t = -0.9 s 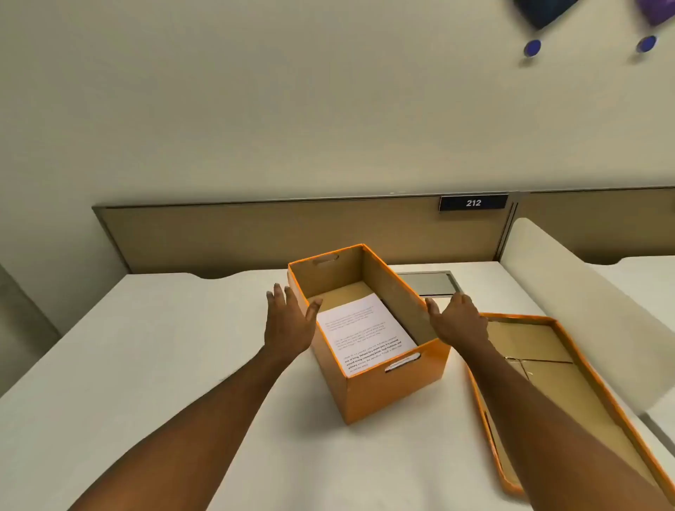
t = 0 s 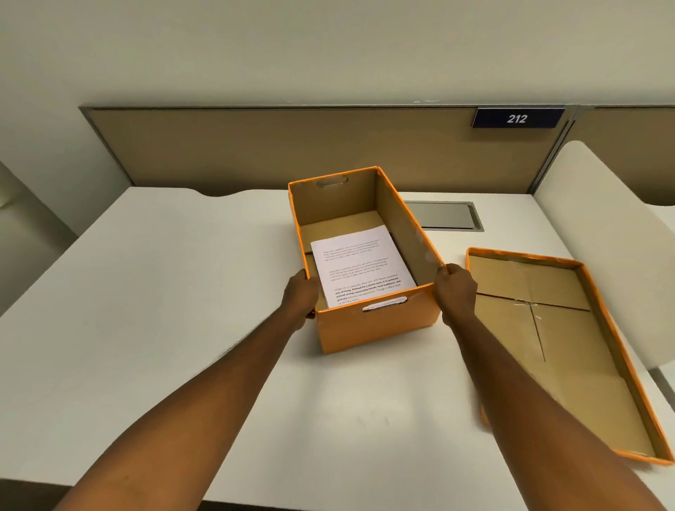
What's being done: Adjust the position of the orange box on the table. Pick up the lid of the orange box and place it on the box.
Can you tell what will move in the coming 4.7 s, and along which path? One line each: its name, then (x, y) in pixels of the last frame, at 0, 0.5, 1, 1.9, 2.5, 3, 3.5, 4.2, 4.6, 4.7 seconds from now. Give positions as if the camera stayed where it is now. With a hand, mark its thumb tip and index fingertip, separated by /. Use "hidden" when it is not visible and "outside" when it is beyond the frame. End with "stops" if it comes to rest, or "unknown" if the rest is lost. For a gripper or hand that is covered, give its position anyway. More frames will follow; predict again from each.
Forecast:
orange cardboard box: (365, 260) (301, 328) (279, 351) (260, 447) stops
orange box lid: (559, 348) (559, 348) (559, 348) (548, 345) (537, 342) (536, 306) (442, 262) (346, 285) (325, 305) (323, 310)
left hand: (310, 282)/(323, 279) (226, 351)/(240, 333) (215, 358)/(211, 345) (500, 410)/(472, 394) (478, 411)/(478, 405) (585, 289)/(556, 313) (470, 293)/(441, 262) (237, 346)/(234, 302) (215, 369)/(206, 325) (215, 365)/(208, 326)
right hand: (446, 272)/(434, 282) (391, 384)/(372, 402) (367, 408)/(349, 422) (617, 445)/(657, 462) (660, 443)/(653, 450) (639, 365)/(654, 359) (453, 377)/(497, 323) (384, 378)/(401, 374) (349, 391)/(368, 385) (346, 389)/(365, 384)

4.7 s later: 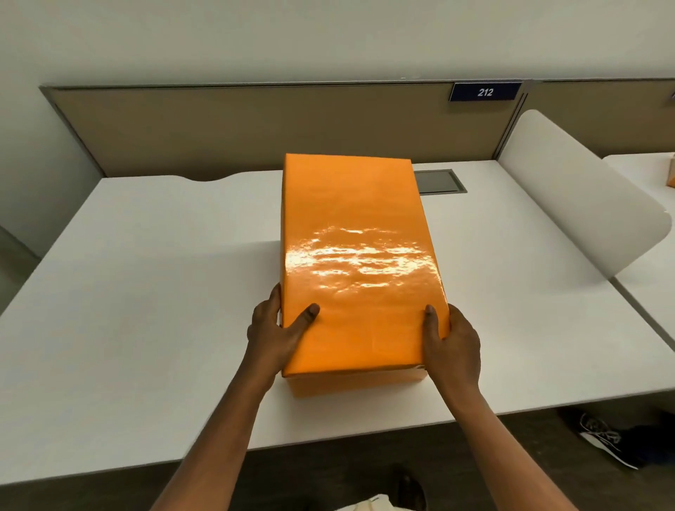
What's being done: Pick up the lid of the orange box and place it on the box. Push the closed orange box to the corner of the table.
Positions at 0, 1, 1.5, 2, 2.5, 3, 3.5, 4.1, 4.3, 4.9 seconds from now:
orange cardboard box: (355, 380) (355, 380) (355, 380) (355, 380) (358, 369) (366, 365) (373, 365) (344, 341) (271, 308) (105, 231)
orange box lid: (360, 266) (352, 274) (350, 271) (349, 272) (349, 271) (357, 269) (360, 272) (335, 258) (264, 227) (96, 162)
left hand: (315, 303)/(280, 282) (305, 265)/(274, 254) (293, 247)/(280, 239) (295, 250)/(277, 237) (296, 248)/(278, 237) (285, 272)/(287, 284) (273, 273)/(278, 277) (268, 309)/(248, 287) (197, 276)/(183, 258) (50, 209)/(45, 200)
right hand: (430, 305)/(432, 306) (405, 269)/(422, 254) (392, 247)/(406, 229) (392, 248)/(406, 230) (392, 248)/(408, 234) (422, 260)/(412, 259) (427, 261)/(409, 262) (412, 287)/(401, 268) (336, 259)/(336, 241) (126, 207)/(165, 178)

